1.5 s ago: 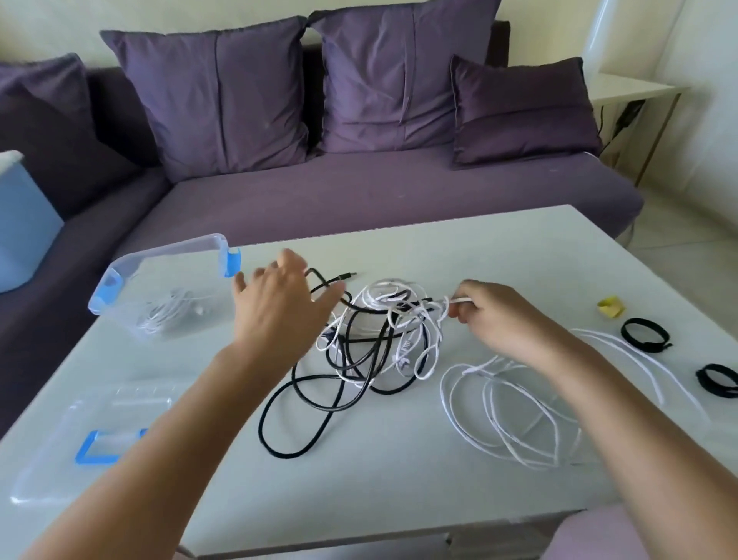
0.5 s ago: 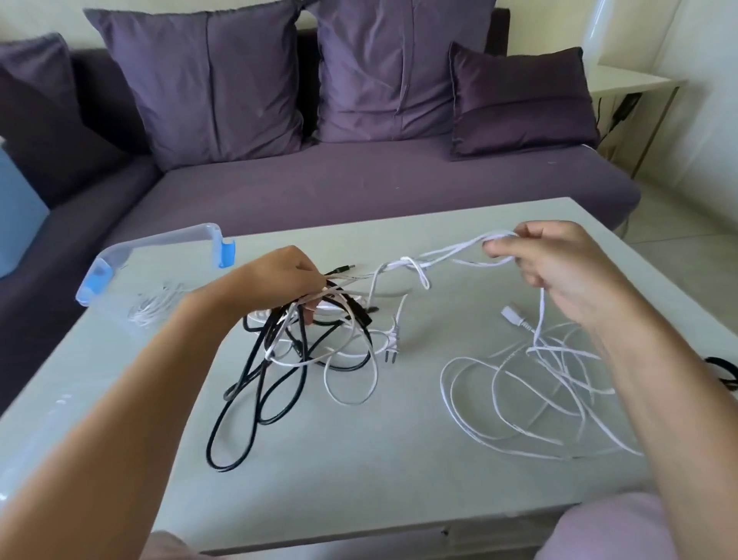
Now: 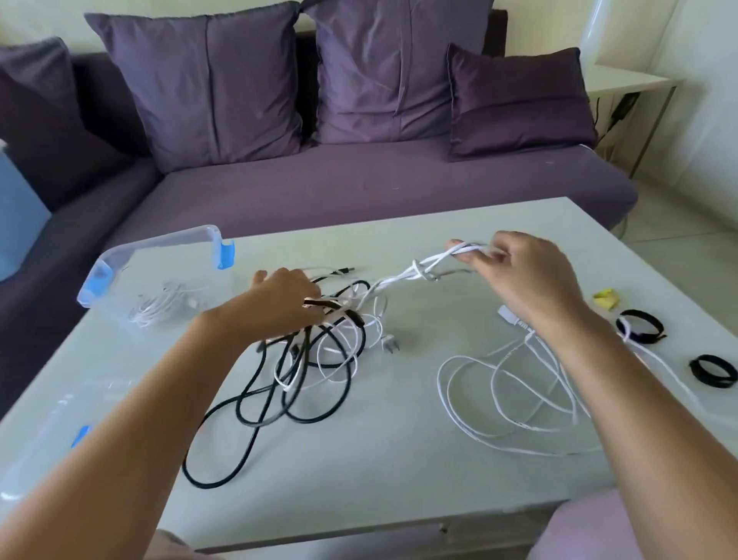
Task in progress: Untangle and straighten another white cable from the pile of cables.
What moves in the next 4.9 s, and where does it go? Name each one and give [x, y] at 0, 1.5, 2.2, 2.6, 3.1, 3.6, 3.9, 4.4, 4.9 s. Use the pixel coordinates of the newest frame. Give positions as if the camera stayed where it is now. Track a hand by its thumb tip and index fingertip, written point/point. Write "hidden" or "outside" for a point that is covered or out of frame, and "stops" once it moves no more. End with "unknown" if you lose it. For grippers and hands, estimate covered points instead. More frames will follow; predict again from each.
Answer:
long white cable: [525, 341] [504, 353] [530, 356] [523, 360] [522, 363] [515, 350] [527, 351] [498, 373] [490, 382]
tangle of black and white cables: [302, 352] [326, 365] [330, 367] [336, 369] [333, 371] [322, 351] [319, 318] [320, 356] [331, 356]
white power cord with plug: [386, 342] [396, 357] [359, 332] [371, 337] [368, 347] [286, 297] [207, 255] [291, 258] [295, 249]
left hand: [321, 311]/[316, 308] [364, 274]/[388, 292] [378, 306]/[376, 299] [379, 326]/[380, 327] [372, 342]/[368, 342] [287, 242]/[288, 250] [165, 204]/[169, 198] [291, 266]/[316, 269] [257, 212]/[219, 228]
right hand: [450, 246]/[504, 270] [436, 295]/[437, 292] [443, 302]/[445, 319] [454, 276]/[445, 300] [455, 267]/[440, 284] [472, 234]/[450, 263] [473, 267]/[477, 283] [397, 318]/[397, 277] [408, 326]/[398, 294]

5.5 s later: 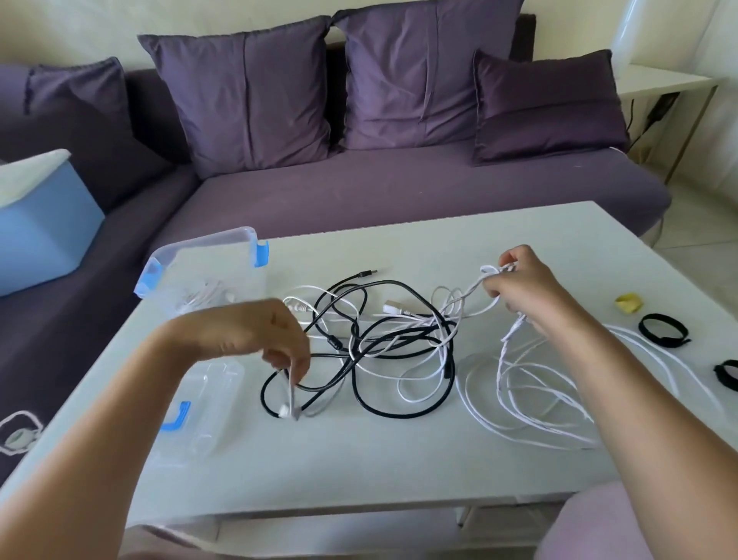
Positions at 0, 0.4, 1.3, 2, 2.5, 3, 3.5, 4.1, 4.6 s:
long white cable: [507, 358] [517, 362] [561, 347] [512, 360] [513, 352] [521, 348] [525, 365] [509, 388] [518, 354]
tangle of black and white cables: [369, 346] [372, 345] [346, 323] [366, 361] [377, 348] [374, 354] [371, 361] [374, 373] [381, 347]
white power cord with plug: [291, 398] [292, 438] stops
left hand: [305, 359]/[292, 385] [308, 351]/[293, 370] [322, 255]/[337, 250] [433, 346]/[470, 318] [369, 238]/[384, 242] [405, 310]/[426, 230] [428, 303]/[422, 293] [424, 322]/[433, 291] [375, 282]/[386, 295]
right hand: [490, 286]/[497, 266] [503, 284]/[509, 277] [469, 272]/[475, 287] [455, 273]/[521, 270] [435, 279]/[455, 275] [451, 273]/[437, 289] [467, 294]/[448, 291] [419, 325]/[420, 307] [501, 233]/[492, 228]

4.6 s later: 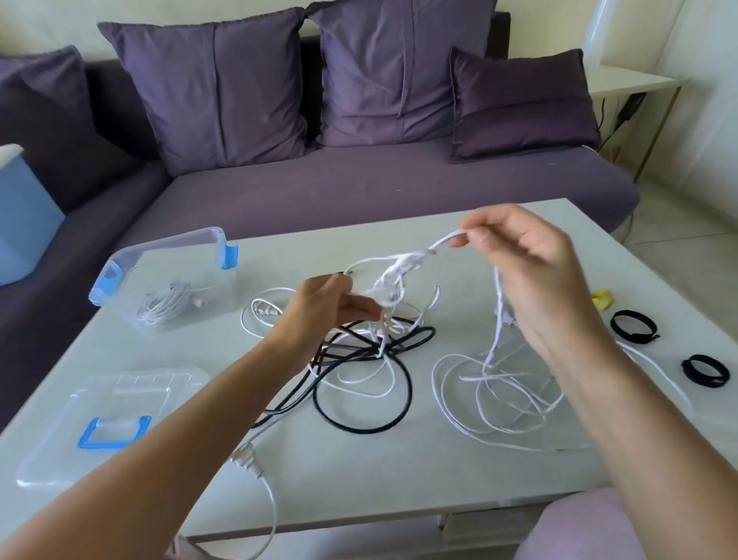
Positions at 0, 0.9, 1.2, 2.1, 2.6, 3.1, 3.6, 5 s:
long white cable: [490, 358] [498, 377] [485, 372] [505, 377] [516, 381] [511, 389] [455, 393] [489, 400]
tangle of black and white cables: [352, 352] [368, 357] [358, 364] [324, 363] [331, 350] [360, 382] [359, 384] [359, 391]
left hand: [345, 284]/[356, 298] [396, 280]/[408, 245] [403, 322]/[400, 307] [327, 263]/[305, 271] [268, 248]/[267, 261] [399, 346]/[386, 339] [394, 334]/[370, 331] [403, 341]/[401, 347]
right hand: [472, 232]/[462, 228] [418, 304]/[432, 308] [421, 288]/[422, 312] [432, 299]/[408, 307] [442, 287]/[435, 318] [447, 332]/[411, 337] [431, 344]/[401, 338] [428, 334]/[409, 343]

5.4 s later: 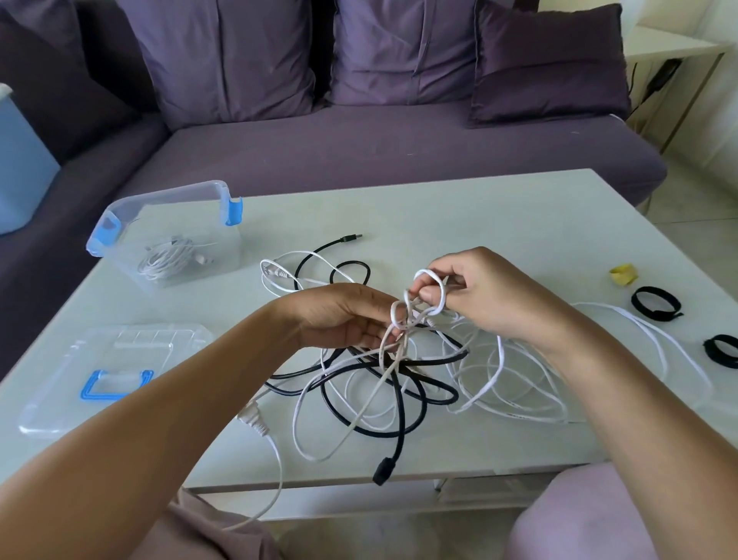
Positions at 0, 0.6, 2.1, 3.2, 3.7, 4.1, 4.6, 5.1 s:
long white cable: [498, 367] [502, 361] [521, 376] [535, 357] [539, 344] [534, 346] [532, 337] [499, 360]
tangle of black and white cables: [369, 367] [370, 364] [380, 334] [375, 311] [381, 289] [366, 309] [365, 300] [366, 311]
left hand: [417, 325]/[413, 329] [415, 334]/[399, 337] [383, 290]/[370, 297] [383, 269]/[380, 270] [415, 252]/[419, 233] [401, 238]/[391, 253] [360, 159]/[391, 172] [405, 200]/[412, 221]
right hand: [419, 292]/[411, 297] [437, 275]/[418, 286] [426, 299]/[420, 304] [471, 275]/[450, 287] [470, 232]/[457, 233] [465, 234]/[446, 240] [437, 215]/[458, 262] [424, 271]/[434, 268]

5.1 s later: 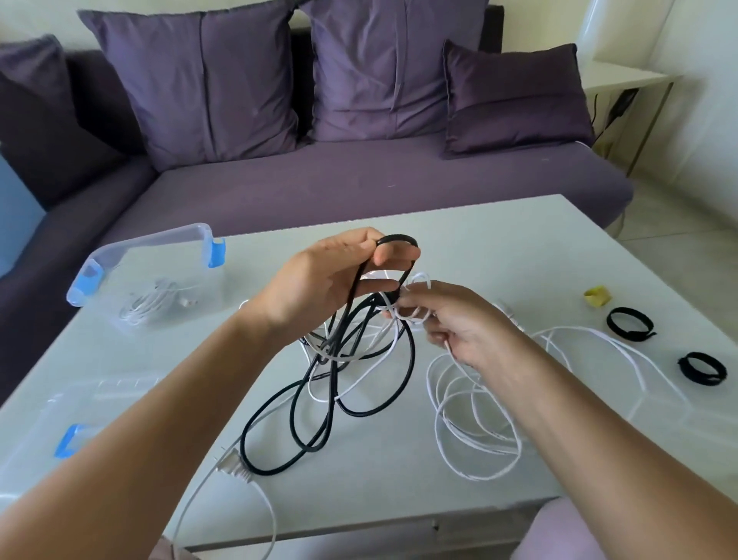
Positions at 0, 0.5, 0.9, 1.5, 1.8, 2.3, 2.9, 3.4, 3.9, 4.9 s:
long white cable: [479, 393] [476, 380] [489, 380] [491, 381] [493, 383] [505, 371] [473, 371] [466, 356] [471, 355] [494, 360]
tangle of black and white cables: [344, 352] [352, 340] [355, 336] [352, 359] [351, 363] [319, 336] [334, 355] [331, 373] [343, 370] [368, 384]
left hand: [374, 244]/[380, 265] [218, 205]/[207, 203] [270, 238]/[267, 235] [389, 301]/[396, 291] [402, 334]/[416, 312] [340, 289]/[343, 276] [402, 298]/[383, 280] [382, 285]/[408, 292] [336, 260]/[347, 272] [416, 300]/[410, 272]
right hand: [401, 306]/[410, 304] [410, 277]/[412, 277] [428, 270]/[434, 282] [409, 334]/[401, 315] [402, 335]/[397, 317] [456, 271]/[441, 267] [444, 304]/[413, 287] [451, 273]/[421, 263] [467, 296]/[457, 274] [440, 261]/[445, 189]

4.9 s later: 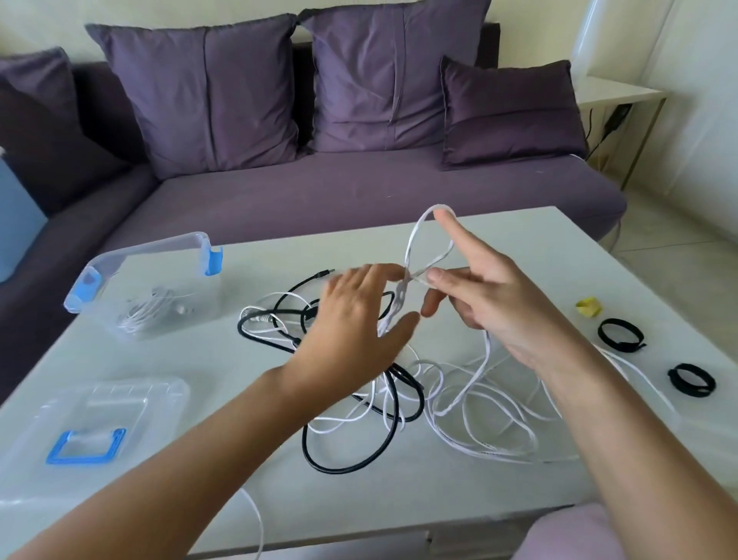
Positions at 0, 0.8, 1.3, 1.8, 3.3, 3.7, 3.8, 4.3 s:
long white cable: [481, 369] [485, 393] [507, 387] [497, 380] [509, 393] [491, 407] [486, 407] [480, 393]
tangle of black and white cables: [357, 393] [354, 380] [344, 361] [356, 358] [352, 364] [339, 345] [334, 340] [351, 334]
white power cord with plug: [248, 499] [248, 499] [248, 499] [248, 499] [248, 499] [248, 499] [248, 499] [234, 490]
left hand: [406, 309]/[400, 282] [392, 297]/[396, 307] [314, 256]/[326, 265] [329, 248]/[317, 247] [350, 337]/[351, 342] [401, 420]/[395, 360] [410, 417]/[402, 349] [301, 437]/[248, 395]
right hand: [429, 272]/[434, 202] [448, 328]/[413, 305] [442, 281]/[435, 293] [453, 258]/[446, 273] [445, 294]/[425, 322] [409, 354]/[406, 315] [397, 364]/[419, 345] [423, 297]/[441, 304]

